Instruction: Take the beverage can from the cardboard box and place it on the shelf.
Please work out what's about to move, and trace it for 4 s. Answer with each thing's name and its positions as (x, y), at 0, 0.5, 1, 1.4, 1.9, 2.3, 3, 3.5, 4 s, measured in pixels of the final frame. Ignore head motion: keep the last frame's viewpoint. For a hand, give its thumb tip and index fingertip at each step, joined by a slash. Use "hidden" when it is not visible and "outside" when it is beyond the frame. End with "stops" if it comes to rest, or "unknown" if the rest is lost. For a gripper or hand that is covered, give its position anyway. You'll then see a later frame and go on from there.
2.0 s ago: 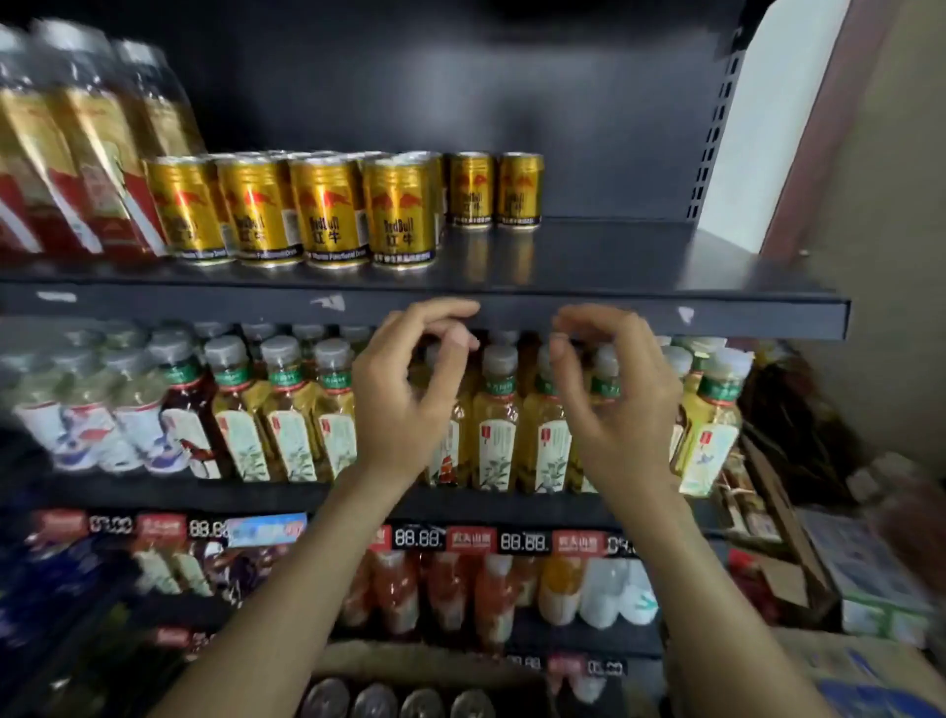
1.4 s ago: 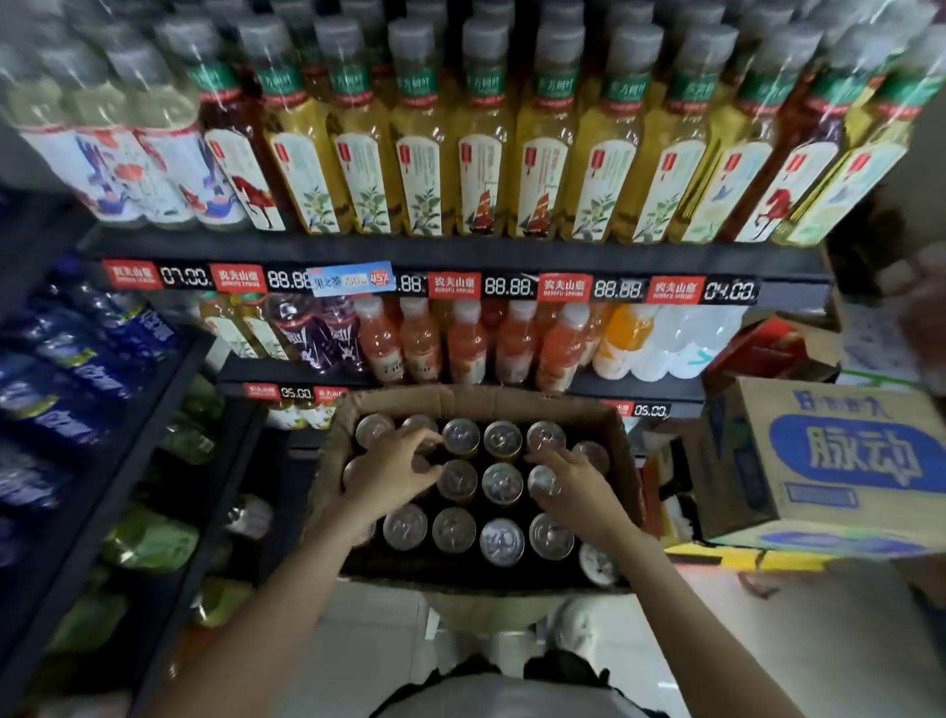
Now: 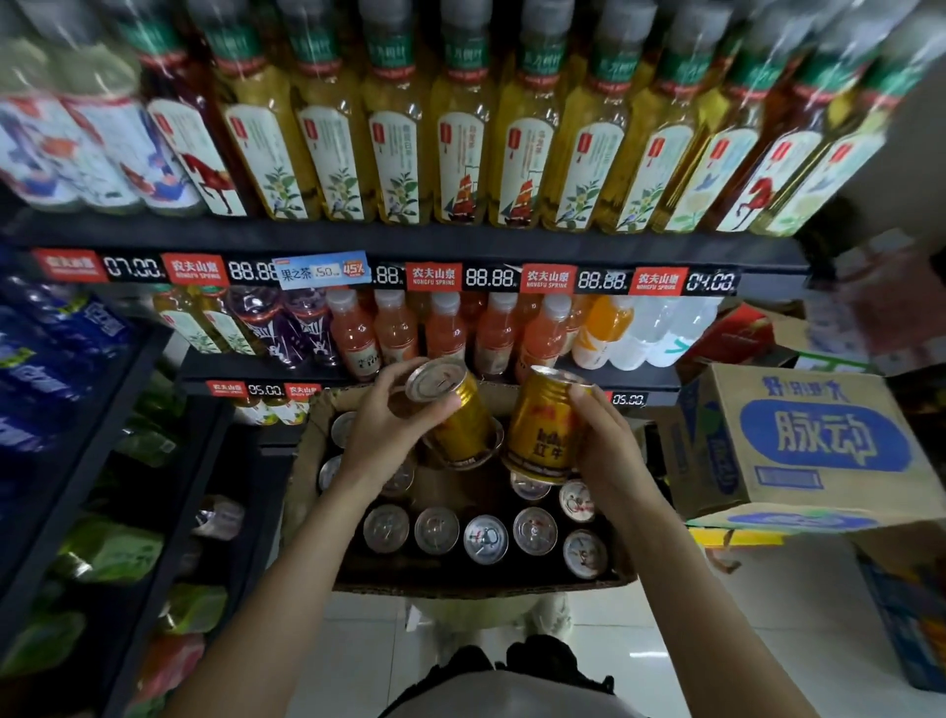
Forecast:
gold Red Bull can: (452, 413) (577, 217) outside outside outside outside outside outside outside
gold Red Bull can: (547, 425) (750, 256) outside outside outside outside outside stops
left hand: (456, 403)/(439, 361) (639, 148)/(564, 116) unknown
right hand: (561, 386)/(546, 377) (772, 219)/(697, 175) outside outside outside outside outside outside outside

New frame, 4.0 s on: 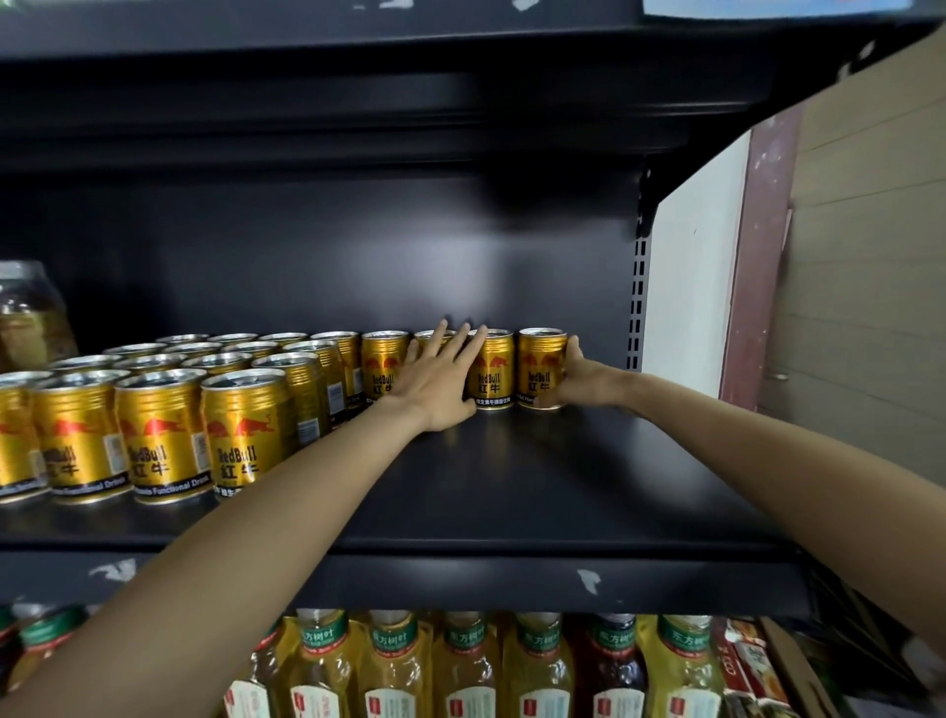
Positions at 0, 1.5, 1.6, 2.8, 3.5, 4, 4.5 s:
gold Red Bull can: outside outside outside outside (490, 390) (532, 388) (529, 390)
gold Red Bull can: outside outside outside outside (592, 398) (609, 375) (599, 368)
left hand: (478, 399)/(482, 319) outside outside outside (527, 330)/(477, 312) (555, 350)/(511, 333) (553, 375)/(509, 335)
right hand: (533, 406)/(571, 332) outside outside outside (563, 352)/(594, 343) (583, 336)/(613, 336) (573, 331)/(601, 336)

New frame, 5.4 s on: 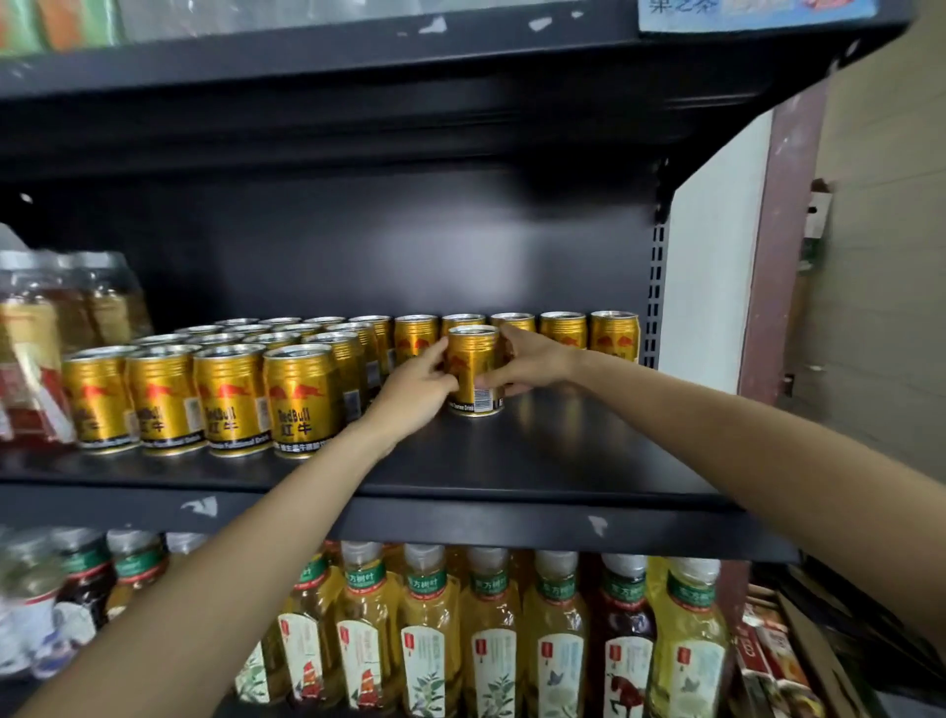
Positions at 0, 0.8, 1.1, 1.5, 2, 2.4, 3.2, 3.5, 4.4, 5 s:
gold Red Bull can: (475, 370) (403, 362) (402, 362) (391, 367) stops
gold Red Bull can: outside outside outside outside outside outside outside outside (412, 374) (463, 361)
gold Red Bull can: outside outside outside outside outside outside outside outside (514, 362) (526, 362)
left hand: (458, 377)/(446, 332) (418, 406)/(404, 348) (427, 406)/(411, 351) (329, 464)/(353, 433) outside outside outside outside (436, 342)/(416, 309) (485, 349)/(458, 315)
right hand: (473, 389)/(479, 343) (437, 379)/(428, 328) (431, 382)/(427, 327) (434, 439)/(428, 406) outside outside outside outside (509, 316)/(514, 334) (509, 337)/(533, 324)

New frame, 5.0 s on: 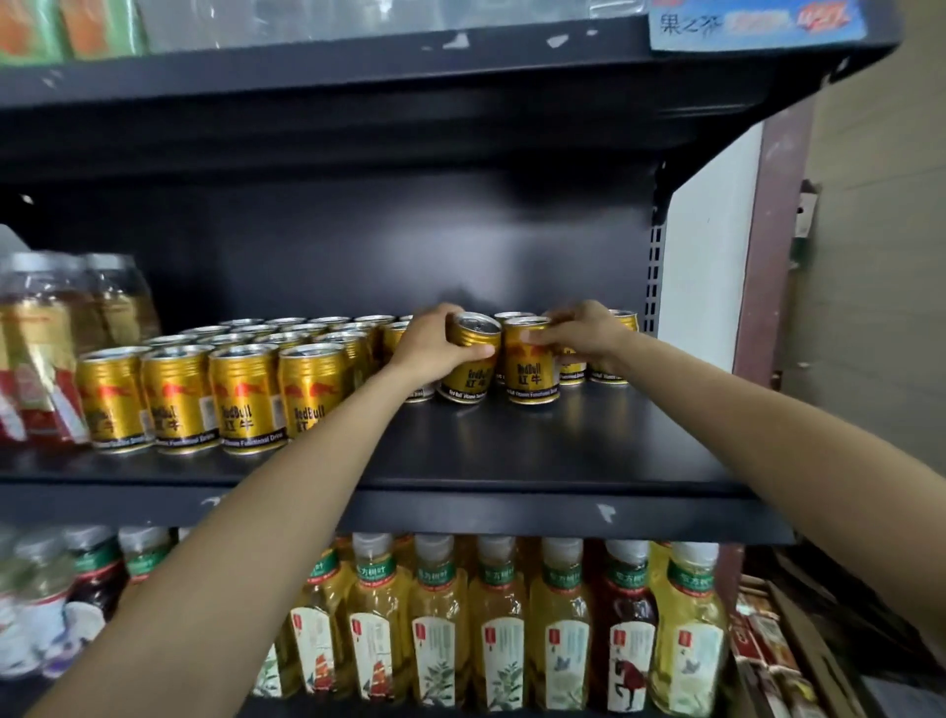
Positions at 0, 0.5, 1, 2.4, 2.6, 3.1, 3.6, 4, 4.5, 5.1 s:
gold Red Bull can: outside outside outside outside outside outside outside outside (197, 511) (456, 395)
gold Red Bull can: outside outside outside outside outside outside outside outside (429, 539) (534, 396)
left hand: (491, 347)/(464, 314) (475, 375)/(477, 301) (460, 386)/(466, 314) outside outside outside outside outside (226, 476)/(242, 395) (459, 340)/(458, 323)
right hand: (515, 335)/(536, 323) (520, 366)/(542, 325) (515, 363)/(535, 323) outside outside outside outside outside (437, 493)/(448, 421) (531, 361)/(530, 327)

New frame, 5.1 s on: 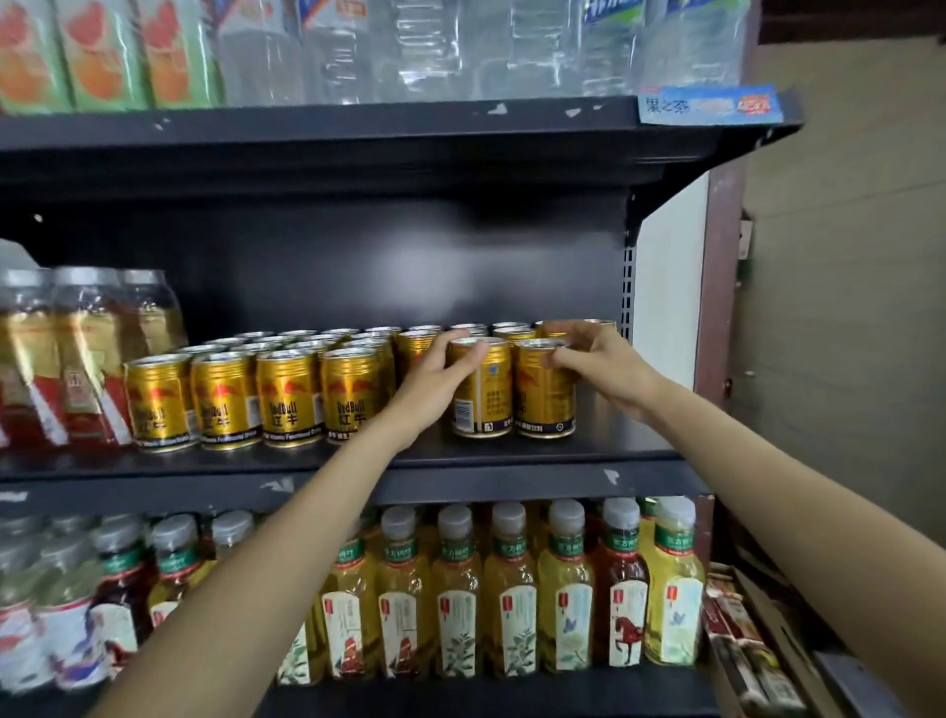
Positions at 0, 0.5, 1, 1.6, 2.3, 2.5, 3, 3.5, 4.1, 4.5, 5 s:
gold Red Bull can: (480, 388) (566, 358) (575, 364) (558, 364) (559, 364) (559, 364) (563, 362) stops
gold Red Bull can: (544, 388) (618, 357) (625, 364) (626, 365) (607, 362) stops
left hand: (484, 340)/(477, 328) (584, 315)/(556, 307) (611, 325)/(564, 305) (576, 352)/(579, 317) (580, 362)/(571, 309) (577, 372)/(572, 310) (581, 349)/(568, 300) (462, 535)/(474, 533) outside outside outside
right hand: (542, 358)/(537, 331) (622, 329)/(611, 312) (617, 334)/(629, 319) (638, 363)/(635, 324) (605, 365)/(619, 323) (605, 391)/(626, 326) (617, 367)/(636, 302) (557, 572)/(551, 536) outside outside outside

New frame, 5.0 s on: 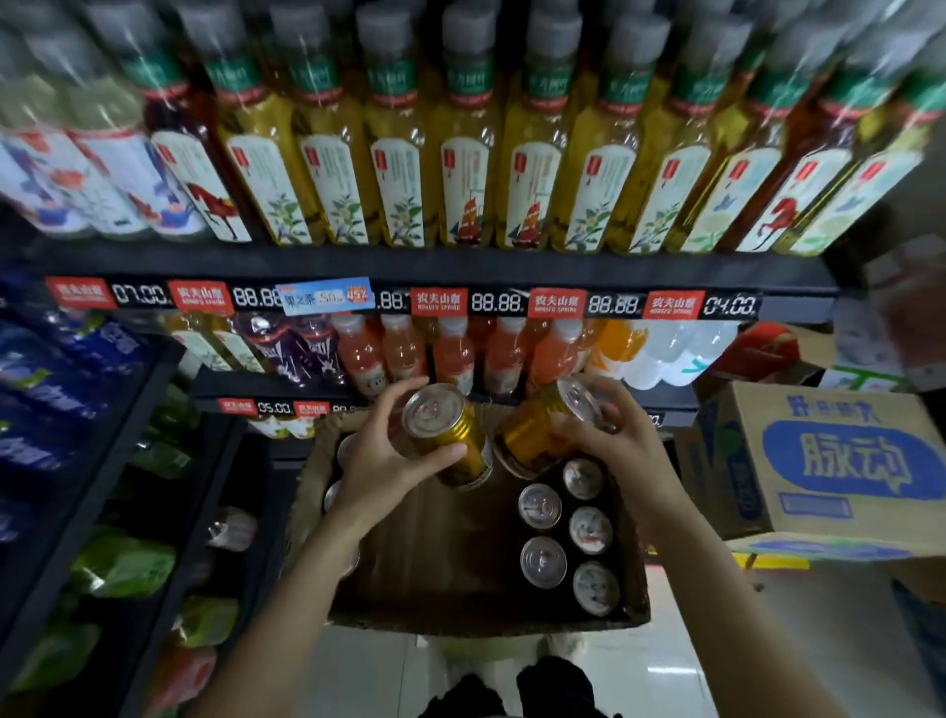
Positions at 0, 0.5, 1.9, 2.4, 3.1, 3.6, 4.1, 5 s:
gold Red Bull can: (446, 435) (613, 226) outside outside outside outside hidden hidden
gold Red Bull can: (544, 426) (785, 258) outside outside outside outside hidden hidden
left hand: (469, 450)/(437, 381) (656, 223)/(600, 116) outside outside outside (573, 61)/(574, 8) (368, 526)/(359, 497) (540, 585)/(528, 526)
right hand: (552, 419)/(567, 379) (790, 185)/(787, 149) outside outside outside (759, 98)/(746, 46) (485, 516)/(476, 483) (554, 512)/(517, 473)

